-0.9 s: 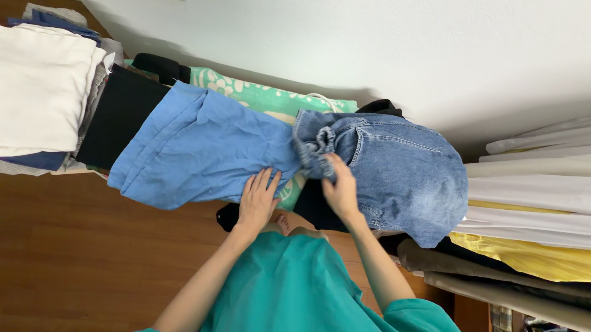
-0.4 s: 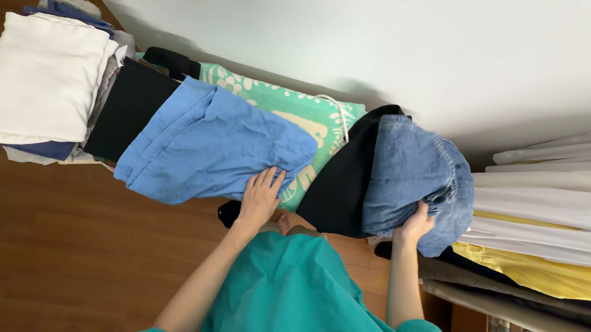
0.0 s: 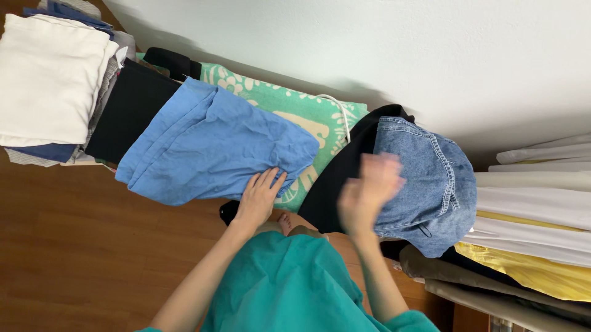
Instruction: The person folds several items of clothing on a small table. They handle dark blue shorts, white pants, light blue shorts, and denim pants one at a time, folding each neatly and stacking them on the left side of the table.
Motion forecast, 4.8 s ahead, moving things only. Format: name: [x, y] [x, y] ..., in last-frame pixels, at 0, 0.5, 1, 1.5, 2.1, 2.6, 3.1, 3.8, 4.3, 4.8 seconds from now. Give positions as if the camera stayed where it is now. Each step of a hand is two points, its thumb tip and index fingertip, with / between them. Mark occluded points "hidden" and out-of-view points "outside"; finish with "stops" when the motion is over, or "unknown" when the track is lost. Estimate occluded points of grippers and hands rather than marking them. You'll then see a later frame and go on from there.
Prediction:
light blue shorts: [212, 146] [212, 146] [210, 157] [248, 169] [241, 167] [259, 158] [311, 75] [279, 167] [277, 156] [250, 136]
left hand: [270, 192]/[283, 172] [274, 192]/[277, 175] [282, 189]/[286, 172] [302, 196]/[303, 185] [305, 205]/[277, 178] [290, 163]/[297, 149] [293, 87]/[321, 67] [252, 184]/[269, 169] [252, 158]/[217, 137] [221, 164]/[196, 141]
right hand: [355, 185]/[368, 159] [269, 167]/[269, 147] [288, 169]/[288, 142] [319, 158]/[300, 145] [291, 164]/[264, 156] [328, 150]/[313, 141] [368, 104]/[359, 82] [314, 194]/[303, 181] [312, 162]/[335, 141] [285, 111]/[288, 89]

